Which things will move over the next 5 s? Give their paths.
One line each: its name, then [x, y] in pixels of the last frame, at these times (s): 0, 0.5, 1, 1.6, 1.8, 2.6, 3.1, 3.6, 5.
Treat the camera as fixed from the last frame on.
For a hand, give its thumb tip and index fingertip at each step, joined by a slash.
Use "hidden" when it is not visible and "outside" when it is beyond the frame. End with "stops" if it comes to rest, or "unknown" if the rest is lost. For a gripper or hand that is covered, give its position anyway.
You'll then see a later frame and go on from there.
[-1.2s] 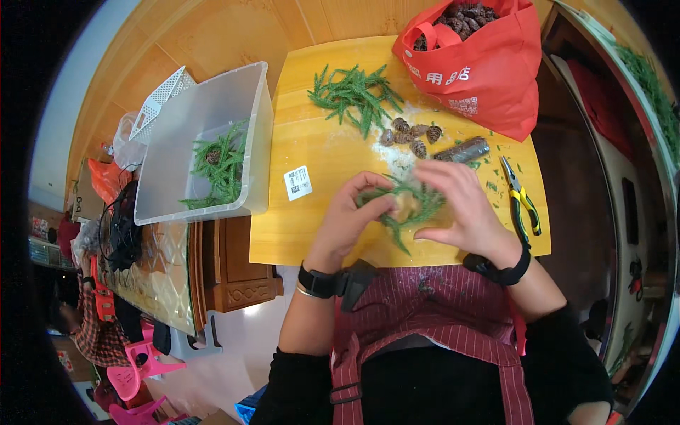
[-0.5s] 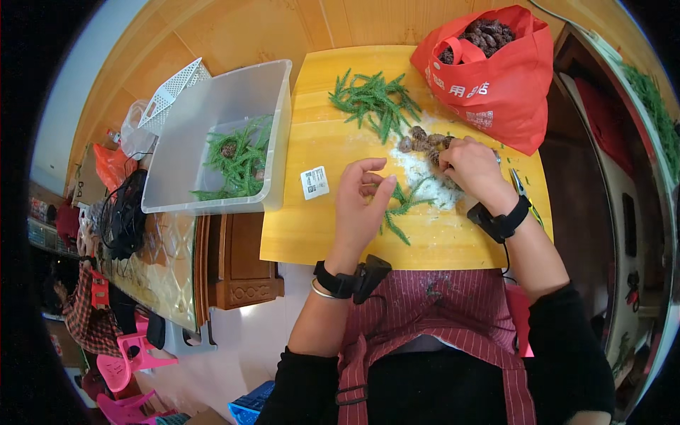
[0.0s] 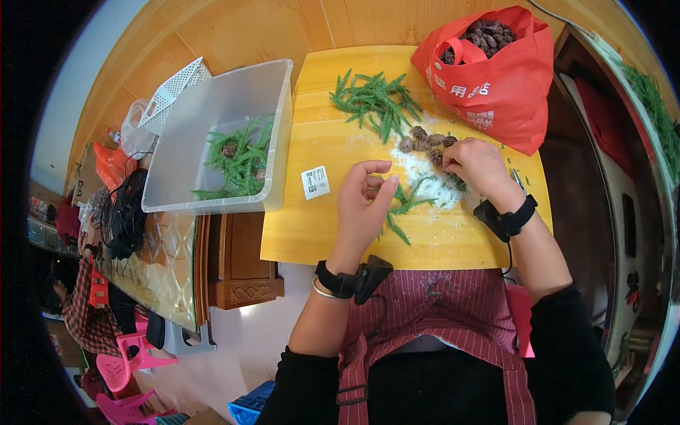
small brown pine cone: [436, 158] [436, 158] [433, 173] [429, 191] [430, 202] [431, 206] [436, 217] [436, 221] [429, 217]
thin brown wire piece: hidden hidden hidden hidden hidden [454, 202] [455, 207] [454, 205] [431, 206]
left hand: [393, 180]/[388, 166] [398, 180]/[392, 169] [424, 195]/[423, 181] [431, 205]/[426, 182] [439, 216]/[431, 190] [433, 214]/[429, 187] [419, 209]/[435, 198] [427, 218]/[443, 202] [440, 218]/[450, 200]
right hand: [453, 168]/[454, 164] [438, 143]/[441, 133] [437, 155]/[437, 142] [468, 197]/[463, 171] [508, 201]/[500, 201] [469, 212]/[458, 204] [470, 213]/[464, 204] [466, 214]/[465, 208] [458, 219]/[463, 214]

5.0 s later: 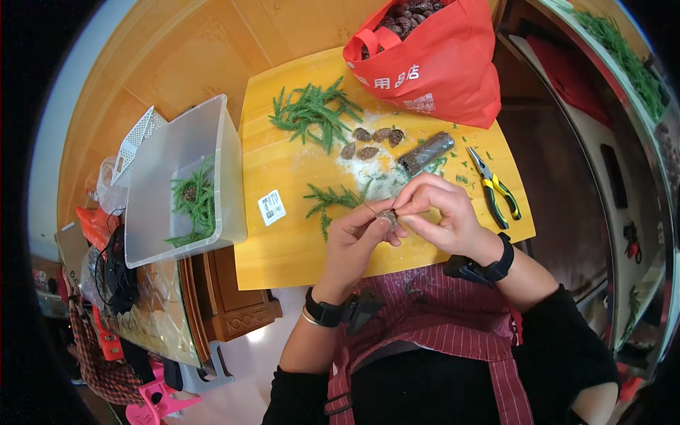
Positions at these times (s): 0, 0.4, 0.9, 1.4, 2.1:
small brown pine cone: [387, 219] [399, 236] [407, 248] stops
thin brown wire piece: [374, 211] [385, 218] [399, 222] [407, 218] [417, 217]
left hand: [387, 221]/[397, 200] [399, 236]/[414, 225] [399, 238]/[418, 234] [401, 236]/[409, 231] [400, 241]/[405, 228]
right hand: [404, 219]/[408, 213] [414, 244]/[386, 211] [420, 251]/[401, 227] [413, 236]/[409, 223] [411, 235]/[409, 221]

